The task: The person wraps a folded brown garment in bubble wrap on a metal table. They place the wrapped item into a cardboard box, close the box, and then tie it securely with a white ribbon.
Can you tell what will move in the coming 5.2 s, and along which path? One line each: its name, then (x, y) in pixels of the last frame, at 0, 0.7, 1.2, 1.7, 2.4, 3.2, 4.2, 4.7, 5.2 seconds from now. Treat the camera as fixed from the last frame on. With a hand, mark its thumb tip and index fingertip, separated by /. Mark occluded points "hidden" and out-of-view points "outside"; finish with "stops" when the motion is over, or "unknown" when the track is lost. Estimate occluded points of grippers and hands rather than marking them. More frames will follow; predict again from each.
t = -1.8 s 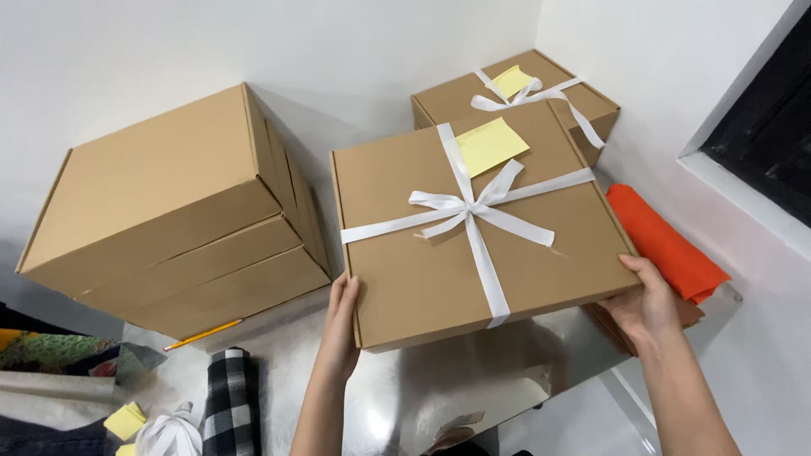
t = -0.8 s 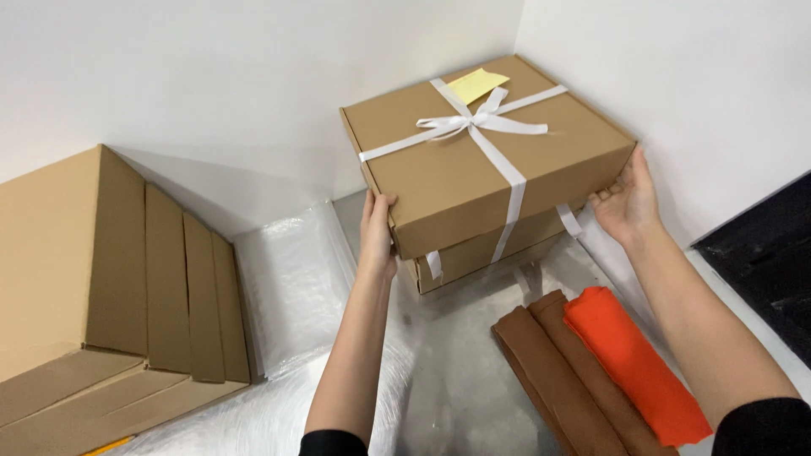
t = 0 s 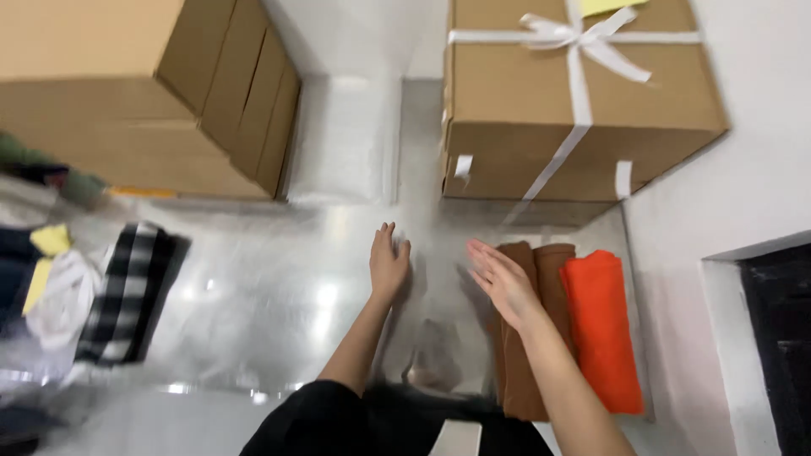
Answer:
clear plastic bag: hidden hidden hidden (332, 135) (349, 236) (348, 326) (347, 215) (339, 223) (353, 239)
left hand: (405, 243)/(393, 224) (398, 312)/(391, 277) (295, 262)/(293, 235) (293, 259)/(292, 224) (303, 255)/(301, 244) (313, 362)/(336, 380) (363, 178)/(367, 159) (341, 286)/(348, 263) (347, 323)/(356, 297)
right hand: (485, 255)/(475, 242) (415, 300)/(414, 279) (366, 196)/(385, 178) (367, 188)/(373, 189) (407, 289)/(408, 277) (448, 302)/(448, 294) (396, 293)/(421, 278) (425, 294)/(428, 297) (437, 327)/(442, 327)

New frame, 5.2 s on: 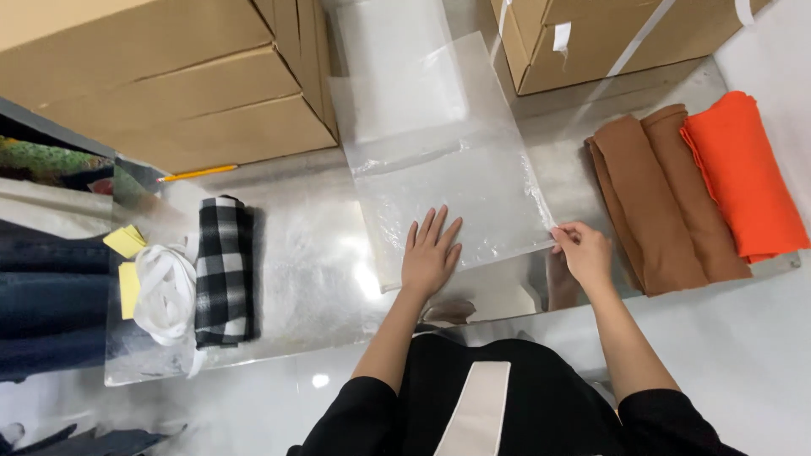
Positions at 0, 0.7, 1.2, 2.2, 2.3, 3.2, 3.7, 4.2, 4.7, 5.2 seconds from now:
clear plastic bag: (441, 162) (505, 240) (531, 275) (538, 275) (541, 276) (548, 305) (574, 326) (629, 304) (641, 282) (568, 257)
left hand: (460, 247)/(461, 220) (558, 286)/(556, 273) (513, 298)/(514, 293) (439, 320)/(434, 310) (456, 312)/(453, 290) (513, 291)/(510, 262) (539, 301)/(540, 275) (574, 289)/(584, 263) (571, 288)/(596, 262) (495, 303)/(497, 280)
right hand: (551, 229)/(555, 229) (585, 262)/(580, 267) (595, 264)/(588, 274) (598, 264)/(589, 273) (604, 268)/(600, 256) (483, 270)/(486, 234) (460, 241)/(455, 189) (471, 235)/(467, 189) (528, 272)/(520, 245) (683, 250)/(703, 208)

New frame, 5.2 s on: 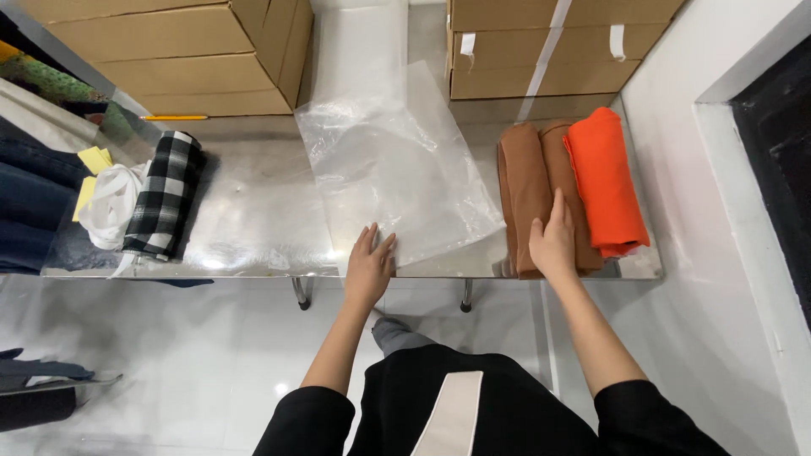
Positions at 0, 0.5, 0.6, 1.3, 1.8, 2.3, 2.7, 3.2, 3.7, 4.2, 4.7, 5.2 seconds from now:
clear plastic bag: (397, 171) (381, 169) (381, 169) (381, 169) (381, 169) (381, 169) (381, 169) (381, 169) (390, 178) (388, 177) (384, 179) (366, 165)
rolled brown garment: (522, 193) (509, 215) (514, 220) (500, 246) (450, 242) (458, 252) (463, 216) (471, 198) (511, 229) (506, 258) (454, 295) (431, 248)
left hand: (389, 255)/(394, 236) (451, 268)/(454, 264) (482, 263)/(479, 262) (430, 194)/(461, 202) (401, 203)/(386, 221) (400, 212)/(393, 234) (381, 209)/(396, 219) (411, 221)/(403, 218) (386, 273)/(385, 255) (378, 266)/(379, 260) (365, 245)/(380, 230) (354, 255)/(369, 221)
right hand: (538, 222)/(560, 189) (504, 258)/(538, 230) (500, 255)/(532, 232) (543, 288)/(534, 230) (489, 277)/(476, 226) (496, 275)/(486, 233) (532, 245)/(525, 229) (478, 186)/(476, 188) (519, 206)/(519, 211) (487, 252)/(510, 232) (435, 294)/(436, 255) (421, 234)/(438, 195)

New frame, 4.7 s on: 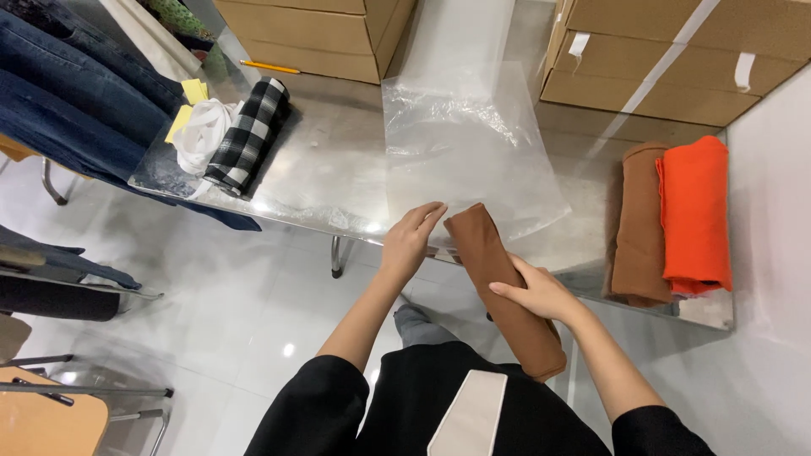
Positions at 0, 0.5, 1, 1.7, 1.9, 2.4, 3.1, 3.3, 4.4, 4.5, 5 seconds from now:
clear plastic bag: (471, 158) (460, 141) (453, 150) (470, 156) (469, 155) (469, 145) (436, 180) (435, 188) (430, 159) (428, 150) (428, 158)
rolled brown garment: (504, 291) (492, 240) (478, 190) (480, 189) (479, 189) (476, 180) (439, 158) (441, 162) (425, 116) (425, 108) (421, 102)
left hand: (426, 222)/(445, 211) (413, 229)/(438, 199) (429, 238)/(455, 216) (429, 251)/(429, 260) (426, 254)/(429, 271) (429, 241)/(428, 255) (391, 250)/(390, 260) (392, 233)/(383, 240) (396, 222)/(363, 226) (392, 222)/(361, 224) (382, 238)/(382, 240)
right hand: (488, 284)/(493, 249) (488, 222)/(512, 189) (484, 184)/(497, 165) (486, 215)/(481, 195) (484, 237)/(468, 194) (459, 222)/(451, 194) (423, 187)/(416, 158) (432, 200)/(424, 167) (420, 151)/(405, 125) (423, 144)/(404, 116) (429, 153)/(443, 137)

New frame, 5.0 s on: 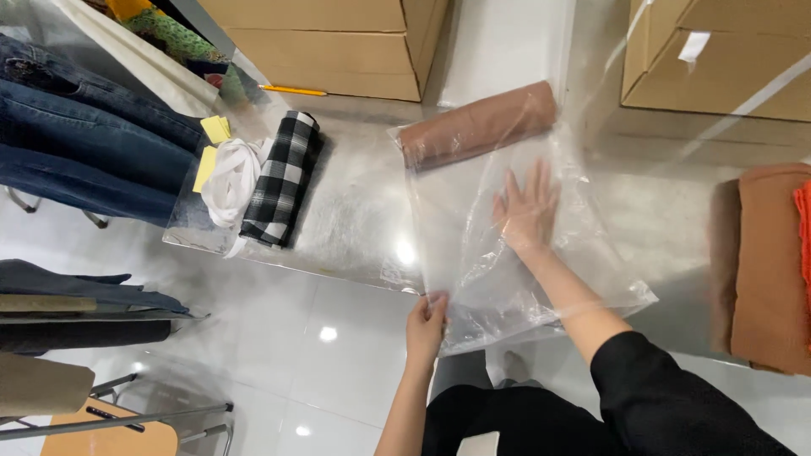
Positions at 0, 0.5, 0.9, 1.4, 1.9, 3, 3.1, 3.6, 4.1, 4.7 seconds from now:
clear plastic bag: (507, 222) (519, 228) (522, 235) (486, 243) (491, 236) (483, 212) (480, 212) (475, 213) (476, 221) (474, 225)
left hand: (446, 298)/(444, 295) (440, 300)/(448, 301) (441, 308)/(434, 307) (391, 330)/(385, 329) (442, 198)/(439, 183) (439, 190)/(432, 163) (438, 185)/(433, 159) (437, 185)/(434, 161) (428, 216)/(415, 192) (396, 294)/(377, 279)
right hand: (494, 194)/(509, 171) (568, 309)/(569, 277) (647, 329)/(640, 347) (550, 276)/(543, 258) (473, 202)/(479, 167) (438, 188)/(436, 168) (439, 187)/(440, 165) (516, 197)/(533, 173) (487, 280)/(494, 250) (548, 309)/(564, 307)

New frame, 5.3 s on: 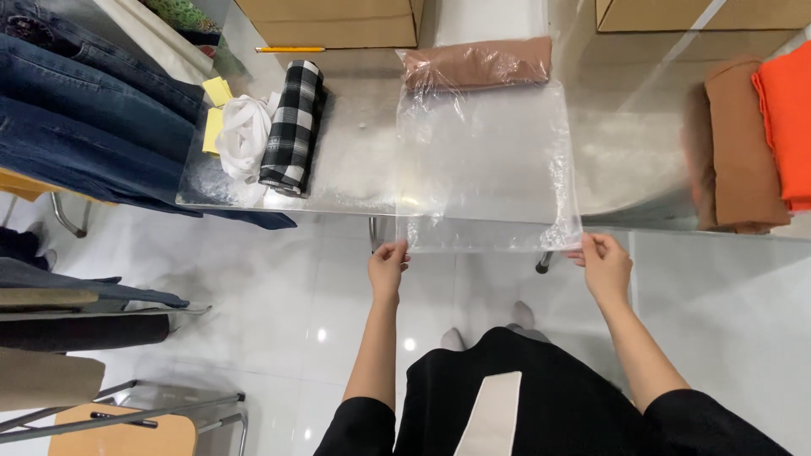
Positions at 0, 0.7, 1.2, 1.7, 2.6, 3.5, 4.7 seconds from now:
clear plastic bag: (487, 152) (491, 160) (491, 163) (475, 166) (482, 158) (483, 109) (480, 132)
rolled brown garment: (478, 65) (478, 65) (478, 65) (478, 65) (478, 65) (478, 65) (477, 100)
left hand: (405, 243)/(405, 248) (409, 256)/(411, 265) (414, 261)/(415, 271) (376, 259)/(376, 266) (395, 160)/(393, 161) (382, 71)/(385, 83) (388, 111)/(386, 106)
right hand: (581, 236)/(581, 235) (427, 253)/(427, 259) (586, 244)/(582, 248) (599, 245)/(593, 242) (571, 132)/(561, 144) (582, 45)/(581, 57) (541, 70)/(550, 71)

